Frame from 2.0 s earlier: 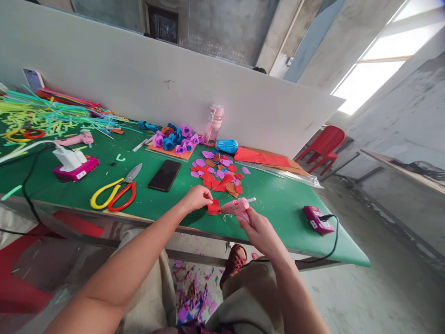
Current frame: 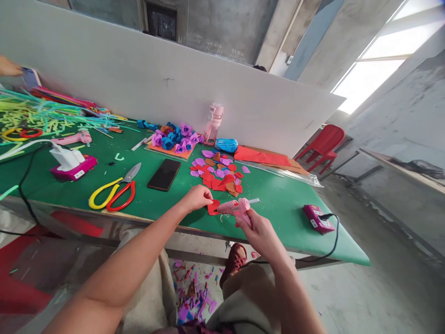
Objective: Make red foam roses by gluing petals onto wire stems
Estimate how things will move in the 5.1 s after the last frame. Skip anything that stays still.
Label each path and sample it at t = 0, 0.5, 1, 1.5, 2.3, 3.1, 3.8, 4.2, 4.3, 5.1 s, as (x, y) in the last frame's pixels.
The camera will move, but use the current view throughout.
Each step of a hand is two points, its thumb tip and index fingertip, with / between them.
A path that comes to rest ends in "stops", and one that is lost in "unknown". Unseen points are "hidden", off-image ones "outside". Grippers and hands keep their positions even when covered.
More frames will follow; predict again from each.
pink hot glue gun: (237, 208) (235, 210) (233, 210) (239, 210) (239, 210) (241, 209) (244, 210) (238, 209) (237, 209) (272, 199)
red foam rose on wire stem: (208, 180) (209, 180) (208, 180) (209, 180) (208, 180) (208, 180) (209, 180) (209, 180) (209, 180) (213, 159)
red foam petal: (213, 208) (213, 207) (213, 207) (214, 208) (214, 208) (215, 207) (215, 208) (214, 208) (214, 208) (213, 192)
left hand: (212, 202)/(212, 204) (212, 202)/(212, 204) (212, 202)/(211, 204) (212, 202)/(211, 204) (212, 202)/(212, 204) (212, 203)/(212, 204) (212, 203)/(212, 204) (212, 202)/(212, 204) (212, 203)/(212, 204) (212, 187)/(207, 186)
right hand: (239, 217)/(238, 222) (236, 219)/(234, 221) (234, 220)/(233, 220) (241, 220)/(240, 224) (241, 220)/(239, 222) (243, 218)/(241, 223) (245, 218)/(244, 223) (239, 219)/(238, 224) (238, 219)/(237, 223) (271, 199)/(271, 208)

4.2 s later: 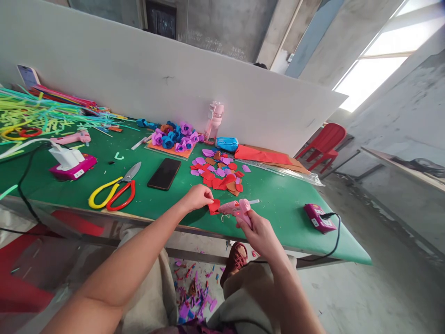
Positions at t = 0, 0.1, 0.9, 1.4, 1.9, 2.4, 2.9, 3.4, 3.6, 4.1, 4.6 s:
pink hot glue gun: (238, 208) (237, 208) (272, 198) stops
red foam rose on wire stem: (209, 179) (208, 179) (213, 158) (224, 158) (236, 162) (240, 178) (245, 175) stops
red foam petal: (214, 207) (214, 207) (213, 191) (217, 191) (246, 178) (247, 177) (252, 176) (258, 174) stops
left hand: (212, 202)/(212, 203) (212, 202)/(212, 204) (212, 186)/(207, 186) (216, 188)/(212, 189) (226, 180)/(227, 184) (240, 194)/(235, 200) stops
right hand: (239, 218)/(238, 223) (238, 218)/(237, 223) (271, 198)/(271, 207) (229, 188)/(224, 191) (252, 179)/(243, 184) (251, 178)/(241, 183) (260, 175)/(245, 180) (267, 174)/(250, 181) (266, 176)/(250, 184) (265, 175)/(250, 182) (263, 176)/(252, 188)

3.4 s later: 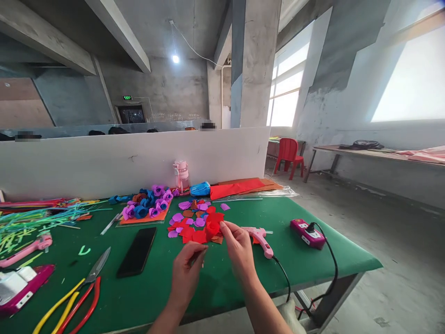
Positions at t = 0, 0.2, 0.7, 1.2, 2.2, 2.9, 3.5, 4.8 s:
red foam petal: (216, 224) (215, 223) (216, 225) (215, 225) (218, 223) (214, 225) (214, 226) (207, 222)
right hand: (222, 222)/(213, 233) (222, 224)/(213, 236) (222, 222)/(214, 233) (220, 225)/(217, 240) (225, 223)/(223, 240) (221, 226)/(216, 241) (221, 226)/(213, 241) (206, 235)/(205, 233)

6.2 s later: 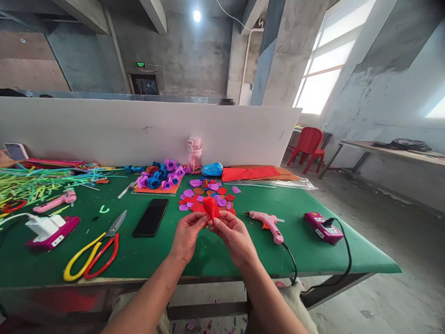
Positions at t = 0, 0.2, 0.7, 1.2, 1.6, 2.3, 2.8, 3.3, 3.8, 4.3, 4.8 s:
pink hot glue gun: (267, 222) (267, 222) (267, 222) (267, 222) (267, 222) (267, 222) (267, 222) (266, 221) (249, 208) (230, 212) (225, 214)
red foam rose on wire stem: (210, 208) (210, 208) (210, 208) (209, 208) (209, 208) (207, 209) (198, 204) (200, 210) (191, 206) stops
left hand: (209, 216)/(209, 217) (209, 216)/(209, 217) (210, 217)/(209, 215) (210, 217)/(209, 215) (210, 216)/(210, 215) (212, 218)/(214, 215) (204, 214)/(203, 213) (204, 220)/(205, 217) (197, 216)/(197, 213) stops
right hand: (215, 220)/(213, 216) (214, 219)/(213, 216) (213, 220)/(216, 218) (213, 219)/(216, 219) (213, 220)/(214, 219) (213, 219)/(214, 218) (269, 207)/(268, 208) (267, 227)/(274, 234) (253, 222)/(251, 222) (232, 229)/(232, 223) (229, 231)/(227, 219)

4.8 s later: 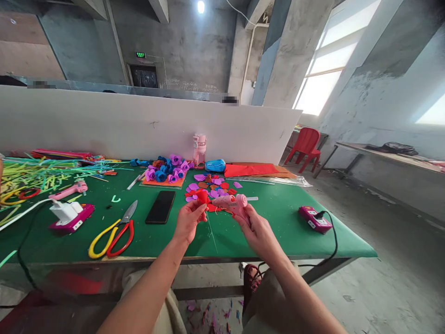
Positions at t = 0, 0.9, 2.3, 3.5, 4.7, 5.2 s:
pink hot glue gun: (233, 203) (232, 203) (265, 202) (234, 206) (238, 206) (234, 206)
right hand: (238, 216)/(235, 207) (238, 215)/(234, 209) (263, 209)/(266, 211) (235, 212)/(235, 215) stops

